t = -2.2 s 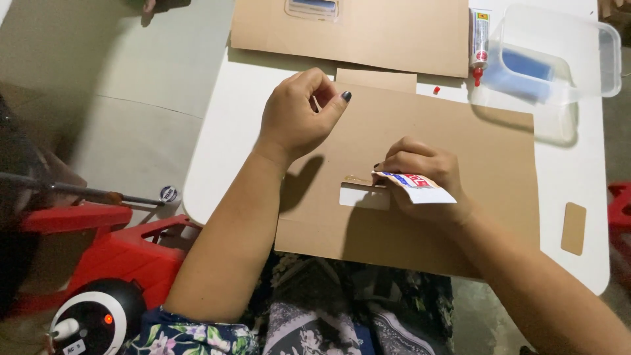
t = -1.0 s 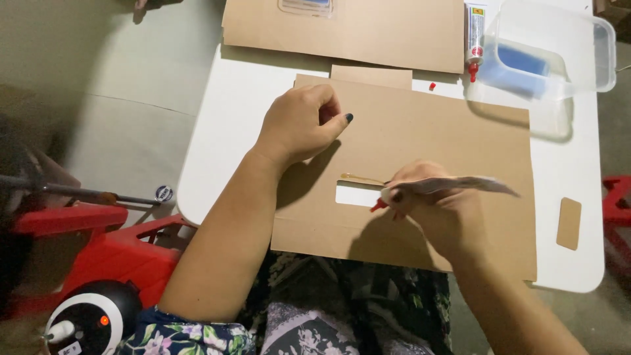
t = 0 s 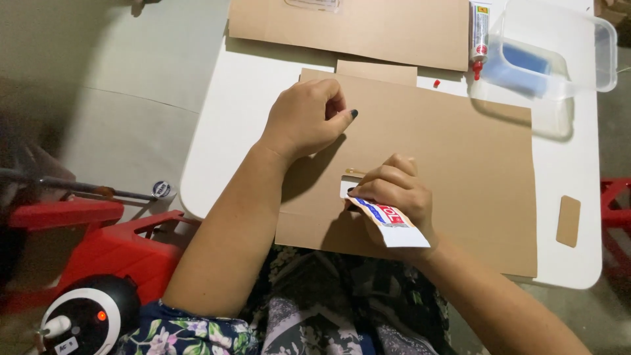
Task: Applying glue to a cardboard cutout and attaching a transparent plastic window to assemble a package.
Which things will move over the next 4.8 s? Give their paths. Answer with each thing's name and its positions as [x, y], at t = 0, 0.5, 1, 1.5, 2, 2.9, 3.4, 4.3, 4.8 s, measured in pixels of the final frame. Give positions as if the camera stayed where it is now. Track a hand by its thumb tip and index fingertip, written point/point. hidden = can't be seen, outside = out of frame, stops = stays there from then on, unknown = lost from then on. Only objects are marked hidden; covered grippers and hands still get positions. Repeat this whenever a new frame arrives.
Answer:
flattened glue tube with red nozzle: [386, 218] [399, 219] [434, 221] [462, 194] [440, 190] [440, 209] [479, 147] [366, 206] [366, 184]
right hand: [346, 210]/[351, 202] [359, 211]/[364, 203] [390, 210]/[392, 204] [417, 186]/[418, 195] [401, 169]/[407, 175] [397, 196]/[402, 197] [423, 151]/[430, 155] [325, 200]/[333, 193] [331, 176]/[338, 174]

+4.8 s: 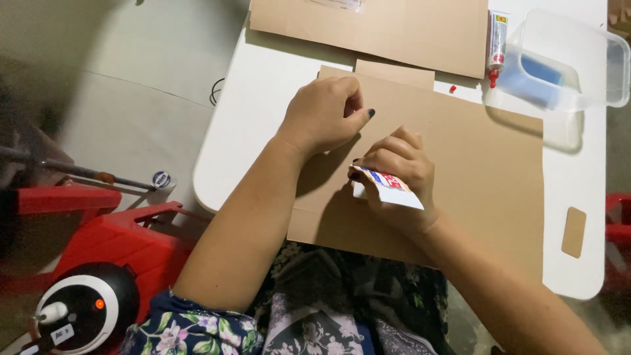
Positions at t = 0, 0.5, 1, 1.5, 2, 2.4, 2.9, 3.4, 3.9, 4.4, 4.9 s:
flattened glue tube with red nozzle: [386, 183] [390, 187] [387, 203] [392, 175] [394, 173] [391, 175] [400, 174] [393, 178] [417, 210] [401, 208] [391, 197]
right hand: [352, 173]/[358, 172] [352, 175]/[356, 177] [352, 193]/[354, 192] [359, 160]/[362, 167] [356, 160]/[360, 168] [352, 163]/[357, 168] [355, 160]/[359, 166] [350, 166]/[355, 172] [373, 197]/[372, 200] [364, 203]/[359, 200] [354, 188]/[354, 186]

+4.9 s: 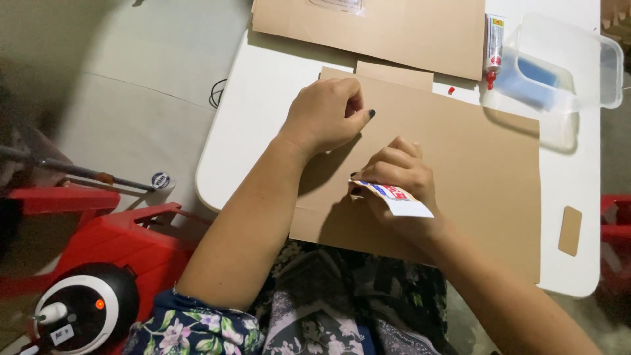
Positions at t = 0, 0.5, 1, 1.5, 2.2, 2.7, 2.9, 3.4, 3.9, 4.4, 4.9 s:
flattened glue tube with red nozzle: [391, 195] [395, 172] [475, 139] [398, 168] [512, 108] [580, 161] [556, 159] stops
transparent plastic window piece: hidden hidden hidden hidden hidden hidden hidden [537, 79] [572, 85] [479, 152] [417, 166]
left hand: [362, 113]/[355, 113] [362, 112]/[356, 114] [361, 112]/[352, 114] [363, 113]/[356, 114] [361, 113]/[353, 113] [366, 111]/[356, 114] [365, 111]/[356, 115] [367, 113]/[357, 117] [368, 112]/[358, 117] [393, 103]/[391, 107] [394, 142]/[403, 137]
right hand: [356, 187]/[356, 185] [359, 158]/[360, 165] [410, 127]/[417, 140] [361, 153]/[364, 163] [435, 123]/[449, 120] [564, 180]/[565, 165] [547, 173]/[572, 162] [533, 82]/[549, 71] [596, 73]/[570, 64] [490, 132]/[483, 122] [433, 154]/[429, 142]

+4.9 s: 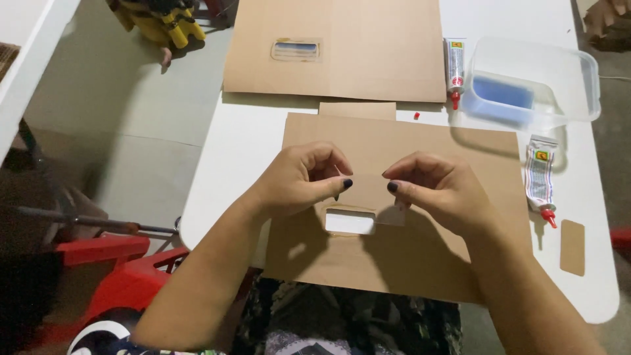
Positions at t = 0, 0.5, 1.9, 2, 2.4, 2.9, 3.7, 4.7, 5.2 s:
transparent plastic window piece: [373, 200] [352, 227] [349, 225] stops
left hand: [345, 181]/[353, 175] [324, 211]/[324, 211] [325, 208]/[323, 207] [325, 208]/[324, 205] [321, 200]/[326, 185] [308, 270]/[318, 226] [312, 269]/[319, 225] [311, 265]/[320, 224] [301, 209]/[305, 203]
right hand: [391, 187]/[386, 175] [378, 215]/[375, 203] [379, 217]/[381, 212] [379, 216]/[381, 211] [413, 217]/[404, 210] [373, 287]/[377, 235] [375, 288]/[382, 232] [374, 299]/[378, 244] [374, 273]/[379, 219]

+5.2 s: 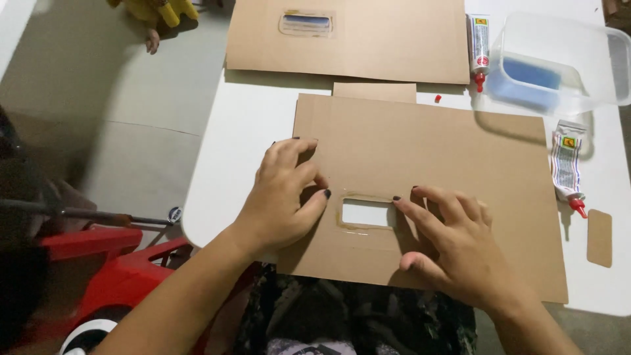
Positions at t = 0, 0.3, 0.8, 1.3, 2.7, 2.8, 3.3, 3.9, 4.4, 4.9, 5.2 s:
left hand: [319, 194]/[322, 188] [334, 191]/[331, 191] [336, 193]/[332, 192] [327, 217]/[332, 188] [343, 282]/[347, 224] [342, 281]/[349, 226] [355, 294]/[352, 231] [384, 311]/[374, 233] [361, 312]/[338, 228] [363, 302]/[353, 233] [358, 280]/[355, 232]
right hand: [399, 263]/[401, 206] [398, 262]/[401, 206] [398, 257]/[401, 206] [405, 295]/[406, 231] [409, 308]/[406, 237] [403, 312]/[407, 230] [382, 303]/[382, 235] [380, 303]/[383, 236] [380, 303]/[382, 237] [378, 303]/[381, 238] [357, 300]/[367, 231]

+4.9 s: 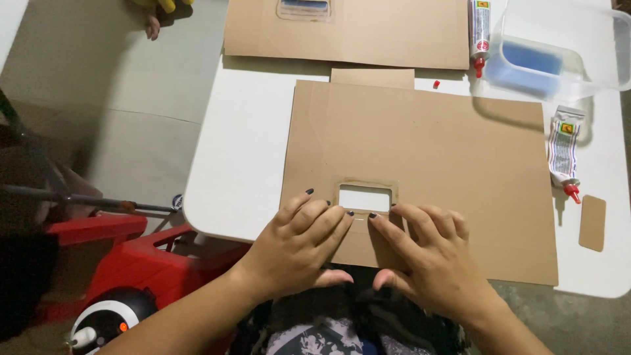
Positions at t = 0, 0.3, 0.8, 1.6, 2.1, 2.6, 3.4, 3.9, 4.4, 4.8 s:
left hand: [357, 283]/[348, 217] [352, 262]/[350, 216] [351, 263]/[350, 217] [337, 191]/[342, 183] [334, 177]/[335, 177] [334, 179]/[334, 180] [332, 176]/[333, 181] [330, 181]/[334, 175] [395, 182]/[385, 175] [394, 175]/[380, 173]
right hand: [372, 284]/[376, 221] [352, 281]/[362, 215] [364, 287]/[369, 218] [378, 241]/[371, 182] [355, 245]/[348, 183] [372, 230]/[363, 176] [424, 219]/[407, 182] [416, 220]/[397, 205] [415, 230]/[401, 215] [418, 228]/[404, 202]

